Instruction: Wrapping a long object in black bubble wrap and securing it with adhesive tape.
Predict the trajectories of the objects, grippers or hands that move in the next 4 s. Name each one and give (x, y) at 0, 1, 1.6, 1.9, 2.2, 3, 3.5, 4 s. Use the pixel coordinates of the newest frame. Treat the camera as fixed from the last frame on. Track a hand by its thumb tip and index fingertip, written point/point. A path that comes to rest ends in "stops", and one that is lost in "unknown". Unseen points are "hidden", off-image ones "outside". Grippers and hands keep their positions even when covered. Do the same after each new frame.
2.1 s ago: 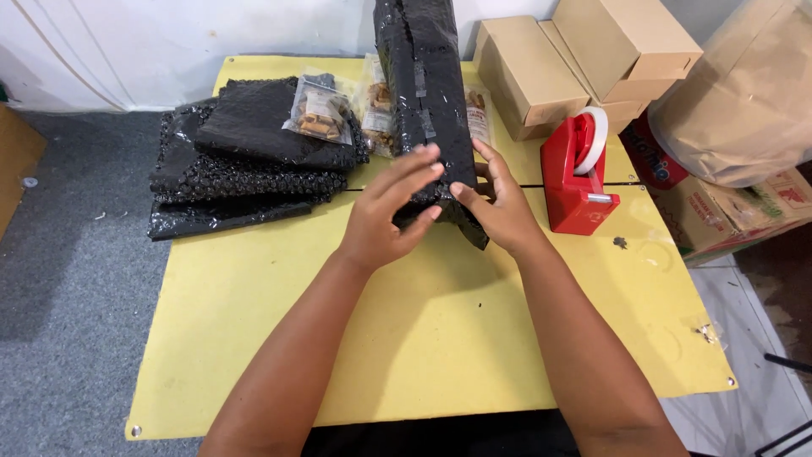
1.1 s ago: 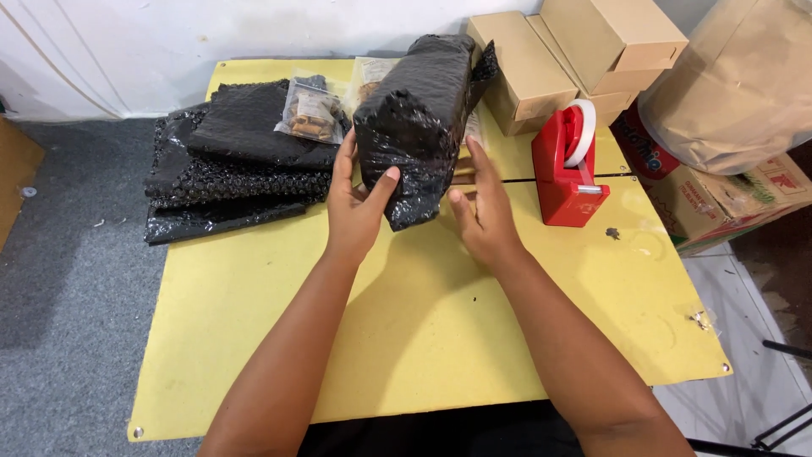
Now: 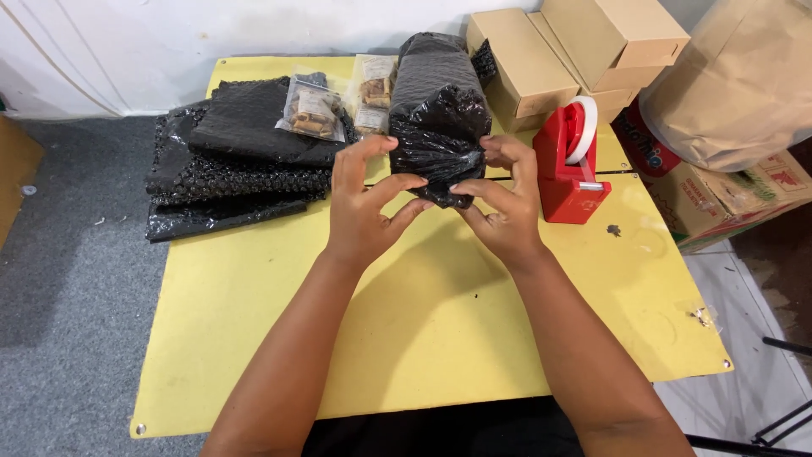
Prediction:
left hand: (434, 195)/(421, 182) (443, 212)/(409, 156) (437, 200)/(415, 145) (437, 198)/(409, 145) (436, 198)/(408, 145) (441, 205)/(419, 153) stops
right hand: (447, 188)/(455, 186) (453, 206)/(462, 205) (469, 210)/(488, 205) (465, 207)/(472, 208) (463, 207)/(477, 200) (461, 197)/(467, 200) (443, 219)/(461, 214) (448, 206)/(479, 203)

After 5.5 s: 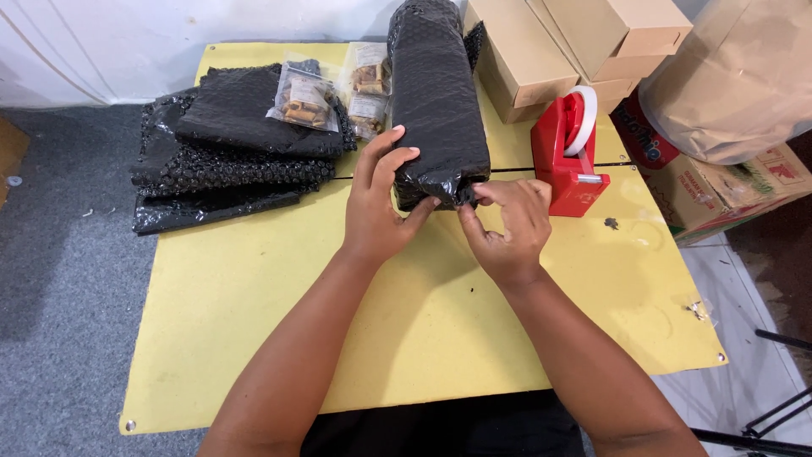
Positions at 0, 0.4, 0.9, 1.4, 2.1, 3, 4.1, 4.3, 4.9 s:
left hand: (438, 190)/(415, 151) (441, 192)/(416, 152) (441, 189)/(418, 152) (439, 191)/(420, 155) (446, 194)/(421, 157) (424, 188)/(422, 152) (421, 171)/(415, 129) (416, 168)/(401, 116) (442, 187)/(399, 116)
right hand: (462, 194)/(472, 190) (441, 195)/(462, 188) (441, 202)/(468, 183) (439, 196)/(454, 195) (440, 198)/(463, 147) (460, 190)/(447, 201) (448, 177)/(470, 140) (460, 172)/(480, 142) (458, 176)/(481, 146)

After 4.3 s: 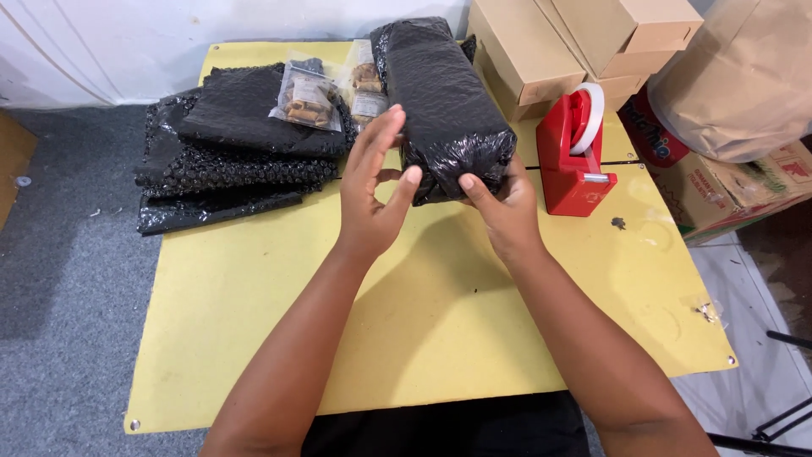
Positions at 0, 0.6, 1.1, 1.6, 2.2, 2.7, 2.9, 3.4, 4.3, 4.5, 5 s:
long package wrapped in black bubble wrap: (440, 104) (440, 94) (416, 108) stops
strip of clear adhesive tape: hidden hidden hidden hidden hidden hidden (593, 158) (600, 185) (593, 209) (558, 195) (402, 134)
left hand: (416, 168)/(400, 114) (443, 187)/(399, 114) (421, 212)/(396, 133) (426, 222)/(392, 136) (505, 210)/(500, 163) (576, 252)/(584, 180) (571, 252)/(583, 182) (567, 251)/(583, 185) (568, 249)/(584, 188) (584, 249)/(597, 202) (376, 135)/(399, 130)
right hand: (462, 171)/(483, 141) (460, 175)/(484, 145) (429, 214)/(463, 152) (437, 213)/(478, 143) (607, 168)/(605, 165) (591, 162)/(589, 167) (600, 160)/(600, 168) (607, 192)/(606, 196) (594, 229)/(591, 230) (567, 232)/(563, 236) (440, 178)/(425, 153)

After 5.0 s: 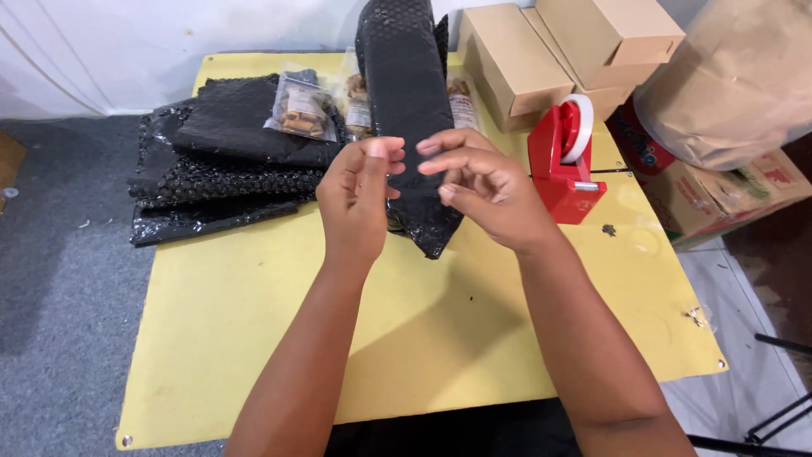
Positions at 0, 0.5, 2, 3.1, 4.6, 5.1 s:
strip of clear adhesive tape: (401, 147) (416, 152) (438, 185) (436, 159) stops
left hand: (376, 149)/(398, 143) (413, 163)/(412, 149) (409, 163)/(425, 165) (425, 171)/(439, 177) (431, 177)/(434, 166) (430, 175)/(433, 168)
right hand: (438, 190)/(423, 166) (431, 191)/(420, 176) (468, 151)/(470, 150) (445, 162)/(445, 164) (440, 168)/(440, 166) (438, 171)/(442, 168)

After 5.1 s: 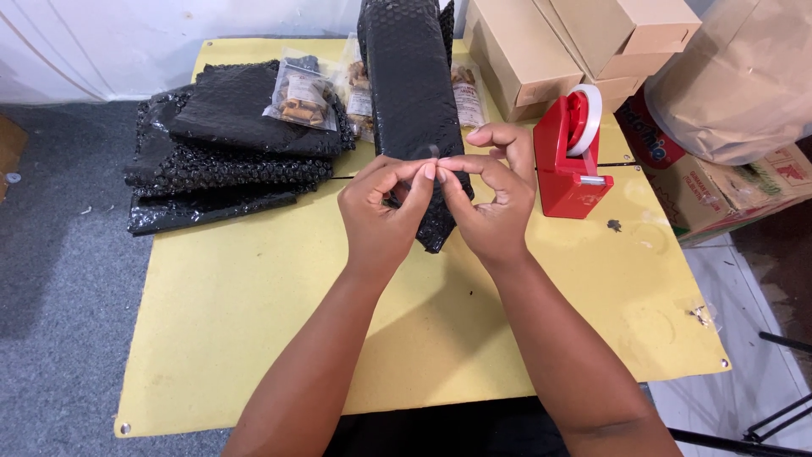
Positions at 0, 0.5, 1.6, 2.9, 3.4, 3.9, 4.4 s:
strip of clear adhesive tape: (434, 154) (430, 155) (435, 143) (429, 157) (423, 149) (434, 176) (428, 167)
left hand: (431, 167)/(434, 159) (419, 162)/(432, 168) (430, 168)/(439, 164) (419, 211)/(427, 149) (422, 205)/(420, 142) (425, 224)/(429, 159) (415, 218)/(420, 149)
right hand: (440, 162)/(444, 160) (432, 172)/(437, 164) (466, 150)/(468, 140) (435, 253)/(456, 235) (431, 247)/(439, 232) (433, 220)/(458, 224) (452, 205)/(442, 202)

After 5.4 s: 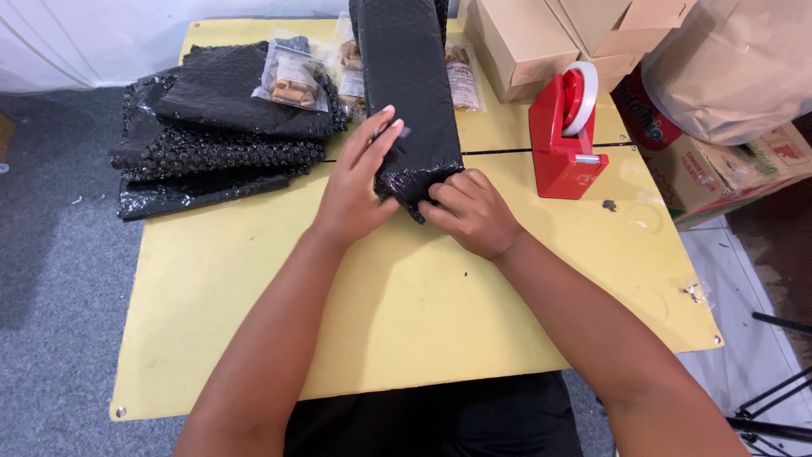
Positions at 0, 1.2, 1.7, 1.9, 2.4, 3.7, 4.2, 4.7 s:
long package wrapped in black bubble wrap: (409, 91) (406, 90) (407, 87) (398, 87) (390, 84) (393, 101) (387, 99) (389, 93)
strip of clear adhesive tape: (402, 132) (412, 139) (416, 143) (392, 141) hidden hidden hidden hidden
left hand: (389, 188)/(401, 123) (410, 199)/(405, 120) (410, 192)/(406, 122) (416, 189)/(383, 115) (415, 181)/(339, 107) (374, 218)/(310, 188) (364, 218)/(309, 179) (359, 200)/(300, 161)
right hand: (431, 199)/(419, 205) (418, 189)/(434, 134) (420, 196)/(440, 129) (426, 190)/(449, 127) (426, 172)/(470, 103) (381, 198)/(370, 144) (370, 185)/(353, 148) (379, 188)/(370, 162)

